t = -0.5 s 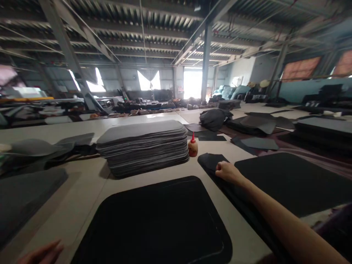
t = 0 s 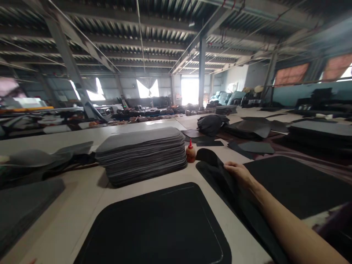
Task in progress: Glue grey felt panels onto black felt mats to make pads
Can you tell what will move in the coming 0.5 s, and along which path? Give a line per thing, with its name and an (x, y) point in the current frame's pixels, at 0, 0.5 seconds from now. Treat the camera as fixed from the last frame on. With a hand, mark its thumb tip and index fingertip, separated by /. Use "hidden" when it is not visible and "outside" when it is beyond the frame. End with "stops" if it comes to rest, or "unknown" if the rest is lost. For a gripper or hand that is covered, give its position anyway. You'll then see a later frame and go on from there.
dark grey felt strip: (242, 199) (234, 225)
right hand: (223, 166)/(226, 169) (228, 202)/(231, 210)

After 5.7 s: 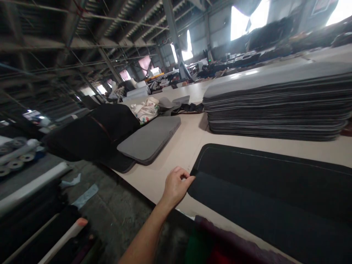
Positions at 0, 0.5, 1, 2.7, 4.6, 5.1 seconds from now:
glue bottle with red nozzle: (348, 129) (348, 129) (348, 129) (348, 129) outside outside
dark grey felt strip: (264, 220) (269, 223) (277, 219) (267, 227) stops
left hand: (192, 177)/(189, 180) (188, 178)/(188, 177) outside/(275, 201) (201, 206)/(200, 178) unknown

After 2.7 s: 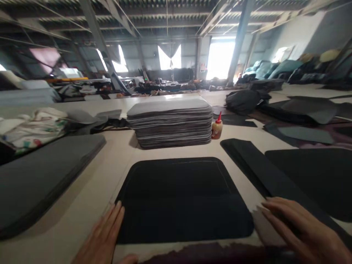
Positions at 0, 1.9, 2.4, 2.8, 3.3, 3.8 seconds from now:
glue bottle with red nozzle: (217, 128) (216, 127) (224, 129) (196, 184) (143, 221) (129, 223)
right hand: (270, 221)/(263, 207) (209, 133)/(211, 129) (221, 134)/(224, 125) (202, 184)/(200, 170) (145, 217)/(143, 208) (130, 218)/(130, 211)

